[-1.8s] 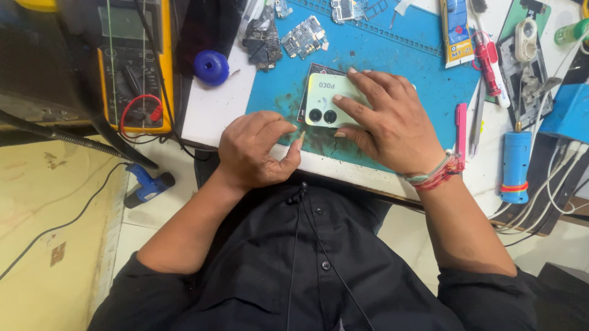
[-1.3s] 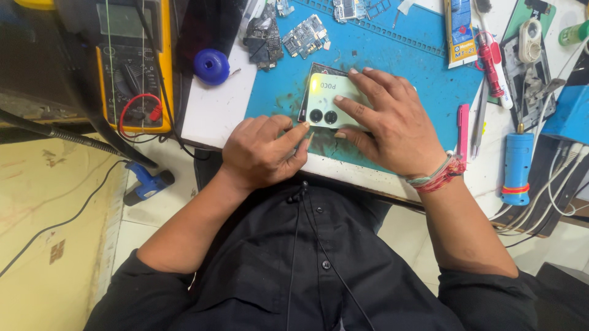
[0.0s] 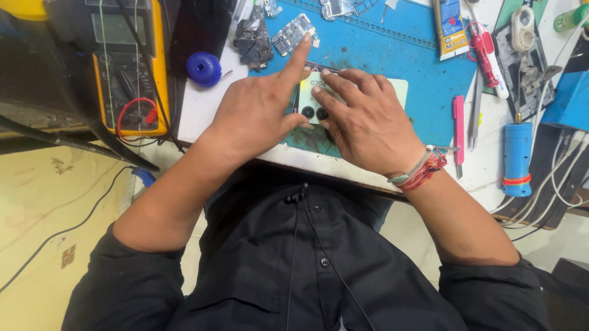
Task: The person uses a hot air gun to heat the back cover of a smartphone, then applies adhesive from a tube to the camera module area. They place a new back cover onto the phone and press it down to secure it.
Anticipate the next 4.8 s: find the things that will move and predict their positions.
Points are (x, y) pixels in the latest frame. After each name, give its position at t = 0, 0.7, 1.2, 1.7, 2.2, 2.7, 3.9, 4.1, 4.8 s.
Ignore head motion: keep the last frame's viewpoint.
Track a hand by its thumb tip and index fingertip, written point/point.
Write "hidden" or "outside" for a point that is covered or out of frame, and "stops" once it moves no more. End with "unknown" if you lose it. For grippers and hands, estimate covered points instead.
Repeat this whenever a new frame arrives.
left hand: (306, 125)/(301, 36) (310, 125)/(330, 36) (313, 128)/(329, 46) (328, 128)/(321, 83) (328, 129)/(322, 83) (323, 129)/(329, 79) (325, 128)/(334, 73) stops
right hand: (327, 124)/(316, 90) (359, 126)/(362, 94) (395, 131)/(401, 99) (397, 131)/(399, 117) (386, 130)/(407, 84) (372, 132)/(388, 85) (360, 128)/(407, 83) (362, 128)/(405, 90) (366, 143)/(372, 132)

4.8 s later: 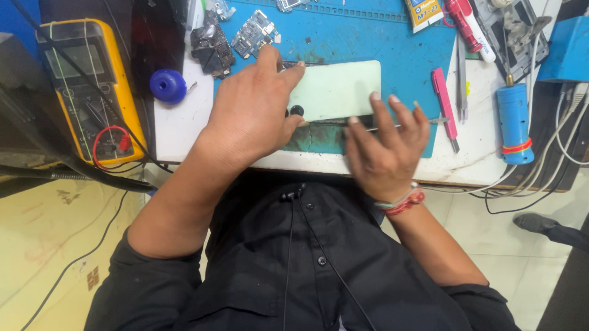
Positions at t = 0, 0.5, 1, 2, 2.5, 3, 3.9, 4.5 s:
mint green phone back cover: (329, 92) (329, 94) (320, 97) (326, 126) (324, 145) hidden hidden hidden
smartphone: (329, 92) (329, 95) (320, 99) (326, 135) (324, 154) (318, 144) (313, 132) (341, 107)
left hand: (300, 123)/(299, 64) (302, 126)/(302, 68) (295, 139)/(284, 72) (283, 145)/(300, 117) (294, 166)/(296, 155) (294, 156)/(291, 92) (317, 121)/(326, 100) (324, 124)/(337, 111)
right hand: (349, 132)/(353, 120) (335, 134)/(367, 100) (308, 143)/(331, 97) (352, 137)/(340, 118) (342, 149)/(334, 133) (334, 156)/(332, 140) (326, 165)/(320, 146) (342, 151)/(338, 121)

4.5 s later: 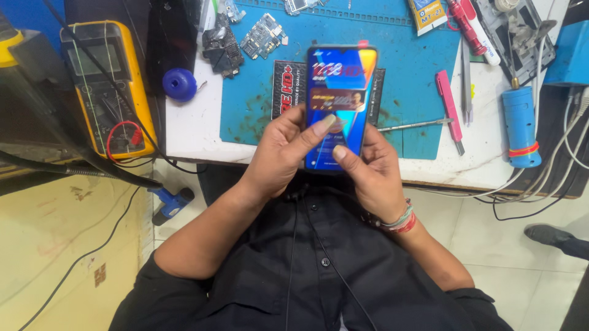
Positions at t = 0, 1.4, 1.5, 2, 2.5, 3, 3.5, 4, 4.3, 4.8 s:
pink utility knife: (449, 110) (443, 99) (445, 107) stops
left hand: (321, 125)/(334, 112) (329, 138)/(319, 69) (328, 138)/(316, 68) (325, 140)/(316, 71) (327, 141)/(313, 70) (329, 141)/(313, 70) (327, 141)/(313, 70) (327, 141)/(314, 70) (329, 142)/(314, 69) (248, 54)/(240, 14)
right hand: (339, 151)/(336, 123) (398, 129)/(408, 119) (391, 127)/(403, 114) (343, 138)/(369, 106) (372, 120)/(407, 91) (365, 128)/(401, 94) (359, 125)/(394, 87) (342, 141)/(378, 98) (339, 143)/(373, 100) (358, 133)/(387, 99)

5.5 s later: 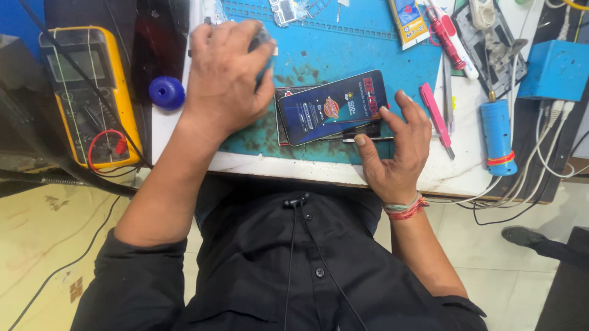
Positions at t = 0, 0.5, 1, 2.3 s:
silver circuit board: (261, 41) (251, 44) (241, 47) (241, 47)
SIM card tray: (318, 8) (318, 8) (314, 19) (265, 119)
left hand: (266, 72)/(269, 49) (275, 59)/(273, 41) (264, 114)/(263, 95) (253, 116)/(258, 124)
right hand: (356, 134)/(384, 108) (333, 9)/outside (325, 21)/(327, 5) (274, 56)/(284, 47)

